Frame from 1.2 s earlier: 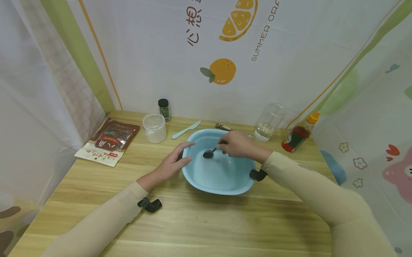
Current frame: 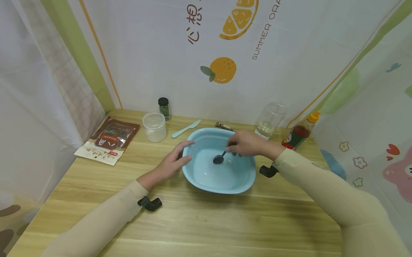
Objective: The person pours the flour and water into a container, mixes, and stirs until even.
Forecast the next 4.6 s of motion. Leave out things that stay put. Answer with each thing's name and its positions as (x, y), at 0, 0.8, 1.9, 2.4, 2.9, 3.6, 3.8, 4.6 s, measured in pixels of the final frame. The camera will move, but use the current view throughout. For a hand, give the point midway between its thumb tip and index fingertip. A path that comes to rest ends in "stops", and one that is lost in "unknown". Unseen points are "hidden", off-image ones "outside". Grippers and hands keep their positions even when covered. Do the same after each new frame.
small dark spoon: (222, 156) (229, 155) (218, 153) (227, 166) (224, 155) (235, 153) (239, 152) (271, 145)
right hand: (227, 151) (232, 151) (224, 150) (230, 161) (231, 154) (245, 153) (250, 153) (284, 149)

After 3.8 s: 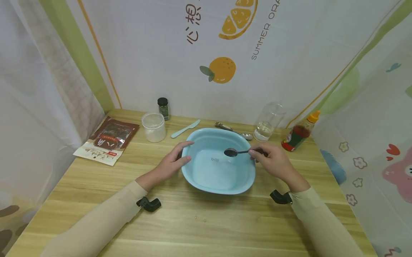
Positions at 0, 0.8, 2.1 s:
small dark spoon: (239, 152) (271, 145) (264, 158)
right hand: (250, 153) (284, 149) (272, 170)

